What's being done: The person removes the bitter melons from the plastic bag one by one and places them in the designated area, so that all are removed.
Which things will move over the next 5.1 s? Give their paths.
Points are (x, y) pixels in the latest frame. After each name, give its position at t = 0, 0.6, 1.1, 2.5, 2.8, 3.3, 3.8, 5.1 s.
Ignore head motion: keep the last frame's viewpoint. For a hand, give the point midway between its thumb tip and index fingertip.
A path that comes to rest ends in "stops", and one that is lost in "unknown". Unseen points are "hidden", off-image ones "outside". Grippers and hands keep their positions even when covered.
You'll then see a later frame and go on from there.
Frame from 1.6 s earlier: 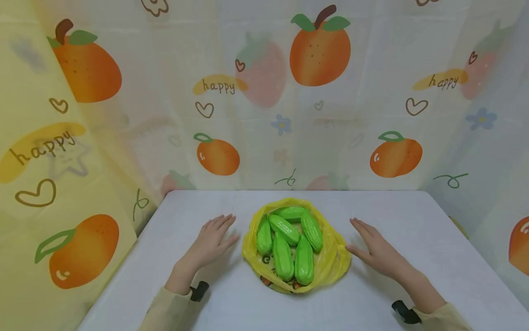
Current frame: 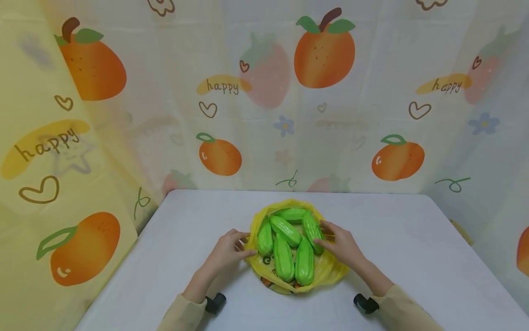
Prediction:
green bitter melon: (312, 232) (312, 232) (312, 233) (322, 229) (328, 226) (337, 221) (346, 220) (362, 222)
right hand: (311, 230) (310, 230) (309, 231) (319, 227) (324, 224) (333, 221) (342, 218) (358, 221)

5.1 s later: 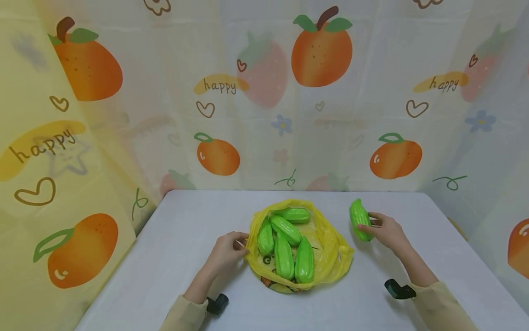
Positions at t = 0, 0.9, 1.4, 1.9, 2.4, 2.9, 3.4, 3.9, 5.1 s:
right hand: (357, 220) (361, 224) (361, 225) (360, 223) (359, 223) (359, 224) (363, 222) (362, 219) (329, 234)

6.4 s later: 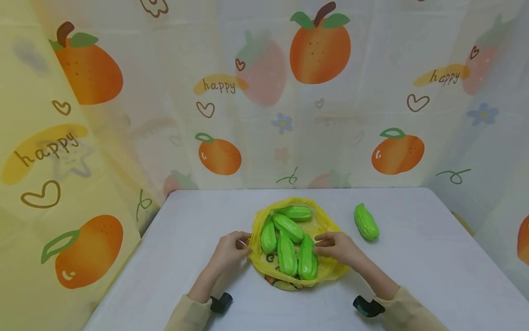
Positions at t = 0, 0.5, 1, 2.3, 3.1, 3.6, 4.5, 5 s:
green bitter melon: (308, 258) (307, 259) (306, 259) (305, 259) (302, 261) (304, 258) (319, 248) (329, 243)
right hand: (309, 243) (306, 247) (305, 247) (302, 247) (299, 250) (300, 245) (315, 235) (325, 230)

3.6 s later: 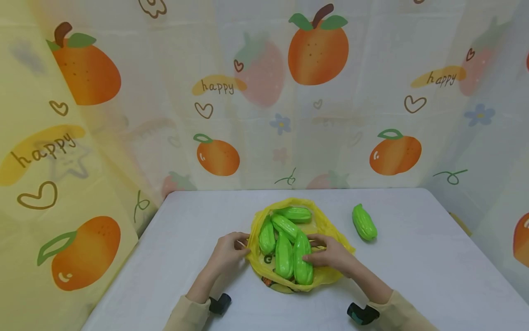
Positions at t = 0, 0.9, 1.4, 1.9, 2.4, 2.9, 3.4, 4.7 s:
green bitter melon: (303, 258) (317, 248) (328, 244) (339, 238) (351, 232) (363, 228) (375, 226) (389, 221)
right hand: (299, 246) (314, 235) (324, 231) (335, 225) (348, 221) (361, 216) (371, 215) (386, 212)

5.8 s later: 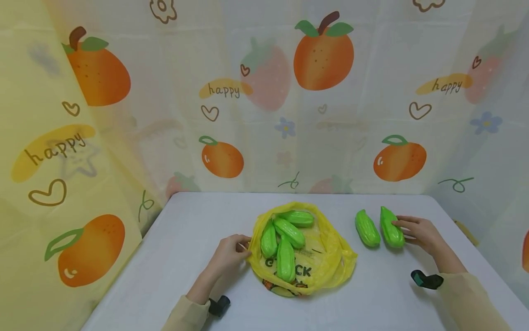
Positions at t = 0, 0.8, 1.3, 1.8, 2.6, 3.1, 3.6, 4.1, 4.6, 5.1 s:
right hand: (390, 218) (385, 220) (387, 220) (387, 220) (387, 221) (391, 222) (401, 220) (398, 215) (376, 213) (351, 215)

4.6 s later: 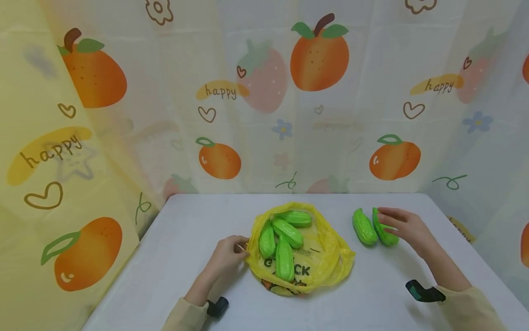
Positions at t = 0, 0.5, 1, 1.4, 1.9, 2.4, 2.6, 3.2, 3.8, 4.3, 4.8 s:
right hand: (373, 212) (348, 214) (331, 220) (317, 226) (304, 235) (294, 240) (292, 242) (286, 251) (283, 253) stops

